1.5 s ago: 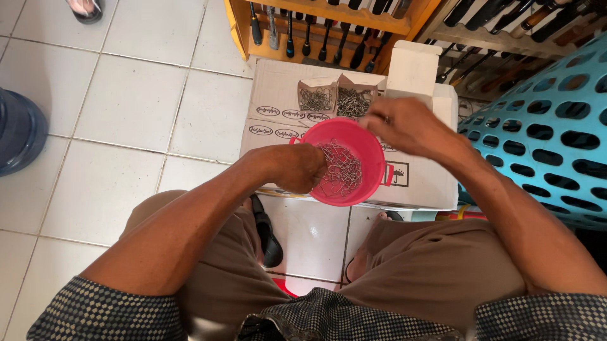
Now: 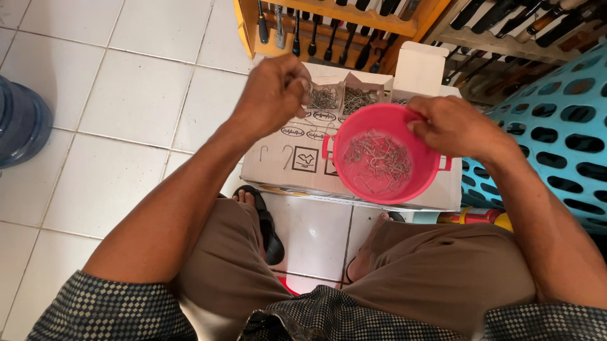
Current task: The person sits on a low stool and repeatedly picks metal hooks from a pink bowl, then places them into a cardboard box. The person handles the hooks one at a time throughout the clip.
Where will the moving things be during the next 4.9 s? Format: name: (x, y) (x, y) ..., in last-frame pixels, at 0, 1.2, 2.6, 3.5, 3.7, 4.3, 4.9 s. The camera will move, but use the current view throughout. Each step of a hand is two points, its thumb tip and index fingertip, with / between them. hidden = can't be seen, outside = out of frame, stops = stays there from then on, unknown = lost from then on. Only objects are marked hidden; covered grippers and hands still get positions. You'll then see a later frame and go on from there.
pink plastic bowl: (386, 153) (391, 173) (369, 162) (356, 152) stops
metal hook: hidden hidden hidden (364, 120) (362, 128) (355, 133) (334, 86)
left hand: (301, 84)/(307, 89) (326, 133)/(316, 129) (322, 108)/(329, 105) (354, 123)/(362, 119) (345, 116)/(363, 109) (347, 127)/(360, 112) (300, 70)/(312, 60)
right hand: (413, 124)/(413, 134) (416, 149)/(411, 145) (398, 144)/(395, 145) (374, 113)/(367, 112) (372, 117)/(368, 120) (361, 131)/(360, 139) (346, 88)/(345, 97)

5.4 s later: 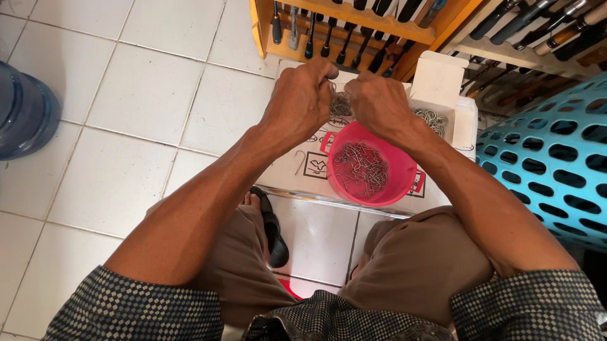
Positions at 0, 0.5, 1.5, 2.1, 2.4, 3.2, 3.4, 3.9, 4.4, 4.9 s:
metal hook: hidden hidden hidden hidden hidden hidden (372, 146) (373, 139) (410, 111) (410, 102)
left hand: (322, 84)/(335, 76) (333, 92)/(341, 89) (354, 120)/(364, 123) (364, 111)/(375, 112) (370, 109)/(382, 111) (358, 108)/(370, 107) (365, 117)/(377, 117) (371, 127)/(379, 128) (350, 107)/(361, 106) (359, 110)/(369, 107)
right hand: (359, 88)/(363, 108) (351, 146)/(358, 153) (357, 162)/(353, 159) (366, 159)/(359, 158) (362, 171)/(359, 174) (370, 164)/(365, 165) (388, 139)/(379, 141) (387, 133)/(379, 127) (429, 107)/(421, 102) (417, 108)/(412, 103)

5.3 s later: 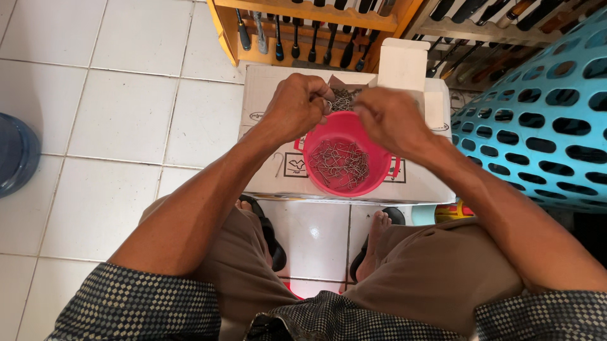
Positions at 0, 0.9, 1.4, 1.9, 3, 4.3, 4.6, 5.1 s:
metal hook: hidden hidden hidden (340, 118) (317, 89) hidden hidden hidden
left hand: (322, 101)/(333, 99) (320, 102)/(332, 102) (320, 100)/(330, 99) (331, 113)/(342, 110) (299, 80)/(314, 74) (318, 97)/(331, 95) (323, 97)/(336, 96) (341, 111)/(350, 104)
right hand: (362, 111)/(351, 106) (337, 165)/(340, 163) (338, 140)/(330, 138) (353, 124)/(342, 120) (330, 86)/(327, 91) (336, 160)/(325, 154) (344, 150)/(335, 150) (360, 122)/(357, 116)

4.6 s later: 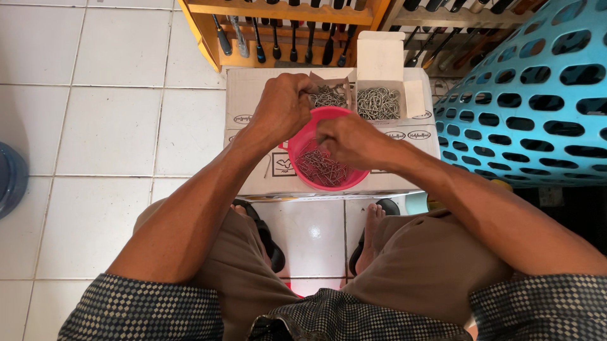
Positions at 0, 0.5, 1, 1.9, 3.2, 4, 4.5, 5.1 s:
metal hook: hidden (332, 120) (328, 116) (296, 87) hidden hidden hidden hidden
left hand: (303, 96)/(316, 93) (321, 108)/(330, 100) (326, 110)/(338, 104) (284, 75)/(296, 69) (292, 81)/(305, 75) (312, 108)/(322, 103) (321, 116)/(332, 112) (294, 96)/(315, 89)
right hand: (328, 146)/(319, 147) (340, 117)/(338, 111) (336, 112)/(337, 107) (312, 87)/(312, 90) (329, 149)/(322, 146) (338, 109)/(328, 108) (335, 107)/(325, 102) (350, 82)/(346, 70)

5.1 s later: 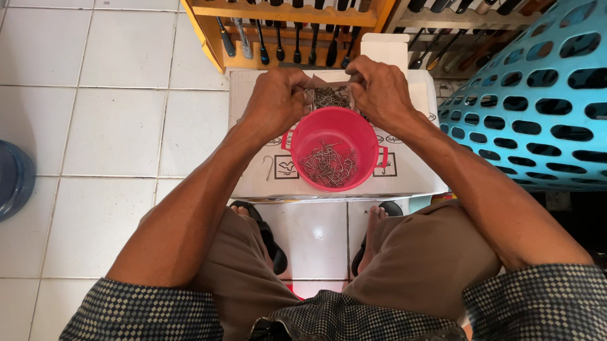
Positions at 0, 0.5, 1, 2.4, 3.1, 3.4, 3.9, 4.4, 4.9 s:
left hand: (298, 98)/(319, 92) (299, 96)/(314, 92) (303, 105)/(316, 105) (302, 134)/(312, 140) (303, 122)/(318, 127) (303, 120)/(318, 125) (305, 125)/(317, 129) (296, 135)/(314, 132) (299, 134)/(313, 135)
right hand: (353, 84)/(350, 72) (356, 70)/(347, 76) (346, 127)/(342, 119) (330, 186)/(330, 172) (319, 176)/(325, 179) (319, 172)/(320, 174) (351, 103)/(351, 105) (348, 97)/(352, 105) (341, 97)/(351, 101)

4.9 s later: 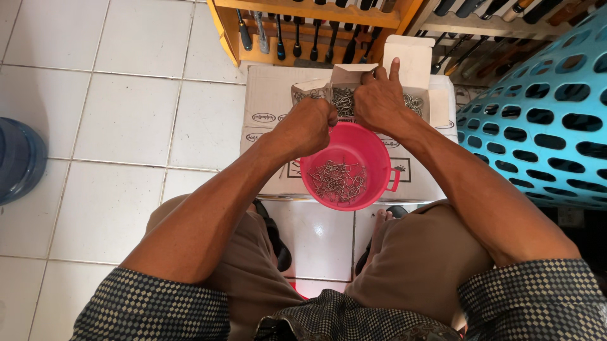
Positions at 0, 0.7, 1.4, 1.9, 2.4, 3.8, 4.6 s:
metal hook: hidden hidden (367, 90) (371, 85) (351, 114) hidden hidden
left hand: (317, 134)/(331, 137) (317, 135)/(333, 132) (323, 132)/(333, 137) (325, 118)/(340, 124) (344, 115)/(352, 107) (324, 96)/(334, 90) (326, 101)/(335, 95)
right hand: (360, 99)/(369, 103) (365, 105)/(368, 113) (371, 99)/(364, 102) (374, 94)/(370, 98) (368, 128)/(359, 128) (351, 135)/(344, 136) (345, 181)/(341, 174)

